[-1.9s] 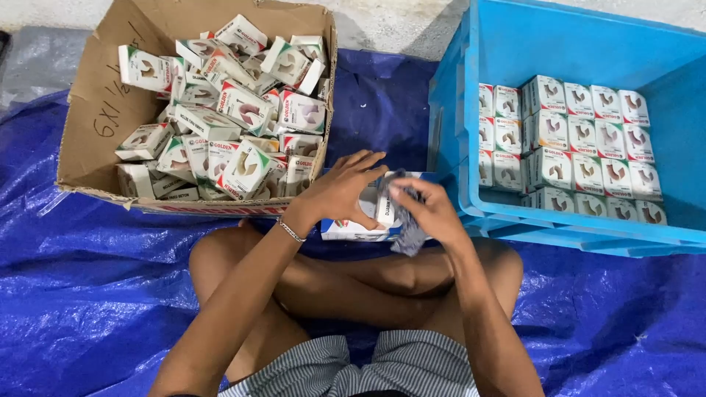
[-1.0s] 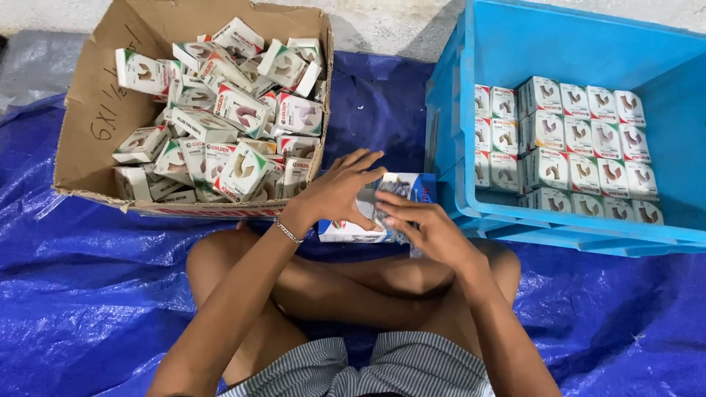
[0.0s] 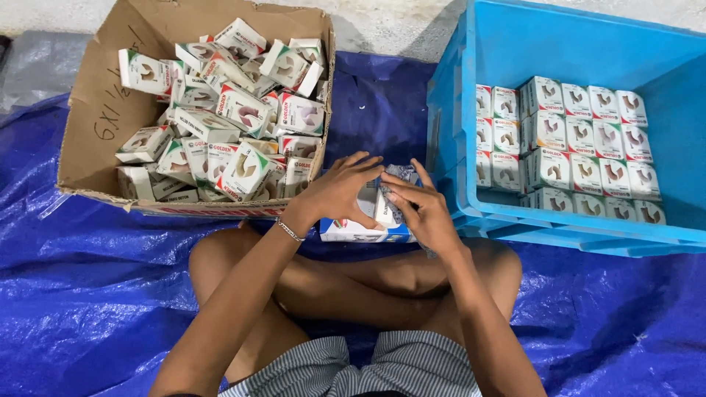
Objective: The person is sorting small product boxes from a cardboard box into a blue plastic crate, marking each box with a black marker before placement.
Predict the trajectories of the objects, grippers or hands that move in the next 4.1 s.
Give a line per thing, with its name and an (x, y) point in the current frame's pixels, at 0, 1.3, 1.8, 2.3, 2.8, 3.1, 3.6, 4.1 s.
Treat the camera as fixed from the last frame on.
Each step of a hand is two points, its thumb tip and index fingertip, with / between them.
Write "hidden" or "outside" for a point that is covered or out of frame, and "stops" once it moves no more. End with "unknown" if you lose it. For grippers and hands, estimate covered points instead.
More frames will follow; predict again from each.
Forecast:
grey patterned cloth: (402, 190) (400, 203) (408, 202) (418, 214) (408, 193) (381, 205) (386, 193) (398, 192)
left hand: (377, 233)/(387, 166) (376, 232)/(370, 172) (379, 235)/(379, 167) (379, 231)/(375, 162) (370, 235)/(370, 176) stops
right hand: (388, 193)/(380, 183) (389, 212)/(393, 182) (406, 193)/(409, 186) (413, 187)/(414, 180) (400, 186)/(403, 171) (370, 206)/(363, 193) (377, 196)/(377, 180) (388, 196)/(389, 181)

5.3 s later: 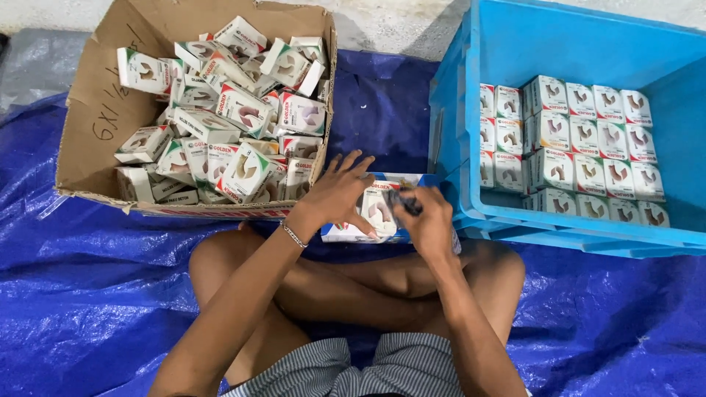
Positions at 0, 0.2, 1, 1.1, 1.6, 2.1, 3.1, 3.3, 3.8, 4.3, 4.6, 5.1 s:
grey patterned cloth: (407, 205) (390, 197) (383, 213) (392, 220) (404, 205) (407, 205) (403, 199) (407, 214) (405, 197) (400, 229) (403, 204) (402, 218)
right hand: (399, 203)/(401, 194) (376, 196)/(379, 187) (368, 224)/(373, 213) (377, 231)/(386, 218) (404, 195)/(413, 197) (408, 194)/(413, 193) (406, 175)/(407, 180) (407, 198)/(409, 202) (403, 180)/(407, 183) (394, 213)/(406, 216) (391, 194)/(405, 196) (393, 203)/(406, 206)

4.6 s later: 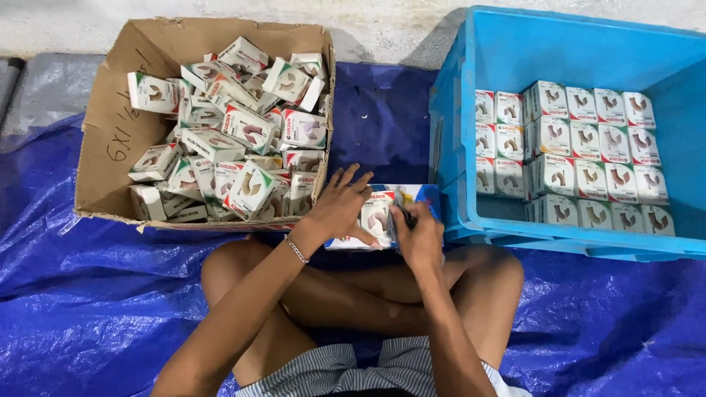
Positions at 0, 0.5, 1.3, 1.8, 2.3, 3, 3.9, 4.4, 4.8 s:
grey patterned cloth: (403, 216) (400, 230) (389, 210) (392, 233) stops
small white product box with pink picture: (377, 217) (378, 217) (360, 208) (397, 187) (485, 139) (524, 178) (492, 213) stops
left hand: (377, 248)/(368, 193) (376, 245)/(365, 192) (357, 239)/(341, 181) (394, 224)/(374, 162) (468, 183)/(453, 118) (506, 207)/(490, 178) (481, 191)/(476, 191) (485, 194)/(484, 196) (492, 197)/(491, 199)
right hand: (390, 207)/(404, 209) (392, 216)/(405, 218) (377, 191)/(385, 182) (394, 217)/(394, 168) (492, 186)/(507, 90) (536, 202)/(523, 168) (490, 208)/(487, 203) (503, 200)/(504, 202) (518, 192)/(520, 202)

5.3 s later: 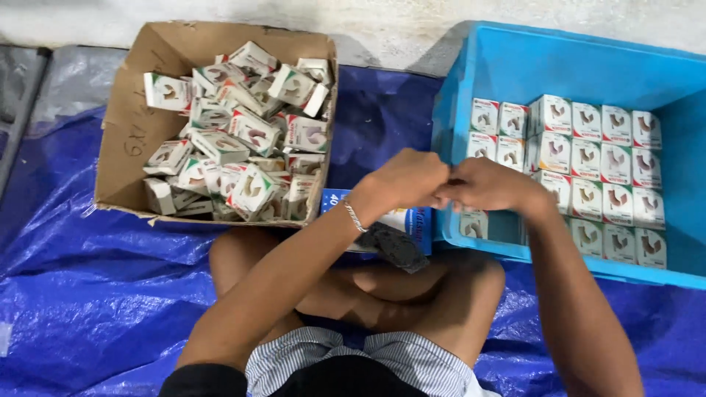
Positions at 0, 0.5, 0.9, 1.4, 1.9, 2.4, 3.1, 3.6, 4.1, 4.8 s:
grey patterned cloth: (392, 245) (392, 245) (392, 245) (392, 245) (392, 245) (392, 245) (392, 245) (392, 245) (383, 227) (390, 229)
small white product box with olive picture: (292, 86) (292, 86) (292, 86) (294, 84) (297, 102) (293, 125) (333, 177) (360, 203) (354, 214) (357, 219)
left hand: (436, 204)/(428, 195) (319, 151)/(309, 147) (301, 135)/(293, 127) (297, 105)/(280, 74) (290, 119)/(293, 94) (286, 146)/(282, 118) (327, 223)/(329, 165) (362, 221)/(359, 178) (343, 238)/(353, 194) (346, 240)/(362, 199)
right hand: (428, 191)/(438, 202) (323, 156)/(319, 146) (309, 123)/(304, 109) (320, 120)/(315, 99) (307, 111)/(312, 114) (304, 155)/(312, 151) (323, 203)/(339, 157) (348, 234)/(382, 188) (383, 228)/(377, 195) (386, 239)/(381, 209)

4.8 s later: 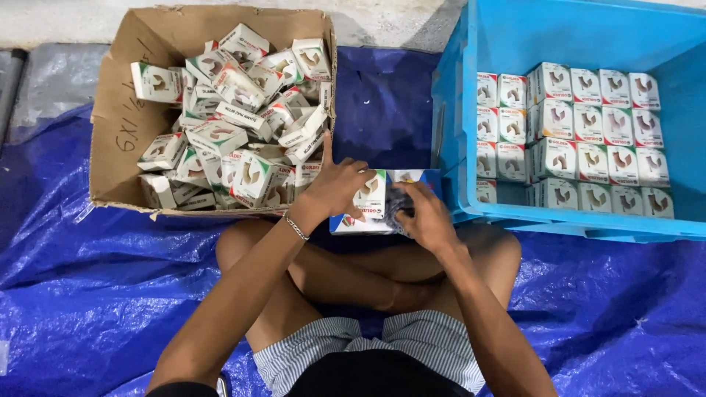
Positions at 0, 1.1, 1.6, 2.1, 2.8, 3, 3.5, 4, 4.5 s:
grey patterned cloth: (399, 207) (409, 192) (373, 205) (378, 192) (374, 199) (386, 207) (387, 212) (386, 210) (385, 203)
small white product box with olive picture: (370, 194) (372, 201) (370, 201) (373, 206) (370, 202) (374, 202) (381, 203) stops
left hand: (360, 218)/(373, 174) (370, 232)/(368, 170) (364, 223)/(362, 175) (362, 224)/(364, 177) (365, 226)/(363, 182) (368, 230)/(371, 183) (364, 233)/(374, 187) (378, 236)/(379, 183) (376, 235)/(377, 183)
right hand: (401, 213)/(394, 182) (407, 197)/(400, 178) (364, 216)/(360, 202) (371, 194)/(368, 187) (365, 207)/(368, 193) (375, 217)/(376, 208) (376, 221)/(380, 213) (377, 218)/(380, 211) (376, 210)/(378, 206)

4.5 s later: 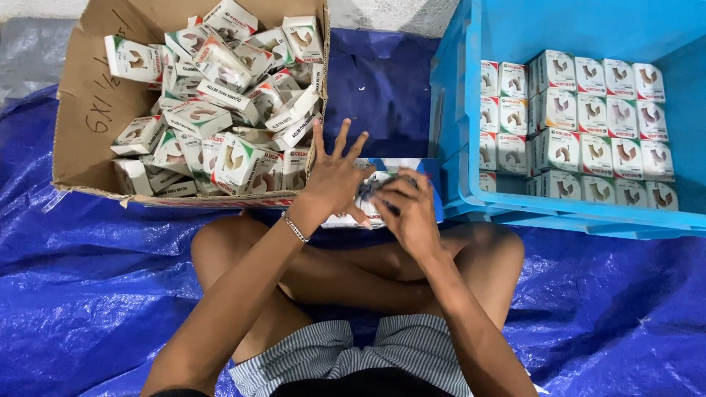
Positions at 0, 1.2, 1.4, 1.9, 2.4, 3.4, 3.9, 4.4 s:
grey patterned cloth: (379, 194) (379, 189) (377, 218) (373, 193) (392, 188) (403, 204) (399, 218) (404, 202)
right hand: (370, 199)/(372, 195) (373, 188)/(373, 179) (366, 220)/(369, 206) (365, 193)/(363, 185) (387, 189)/(386, 181) (398, 172)/(402, 164) (386, 204)/(397, 205) (393, 171)/(397, 188)

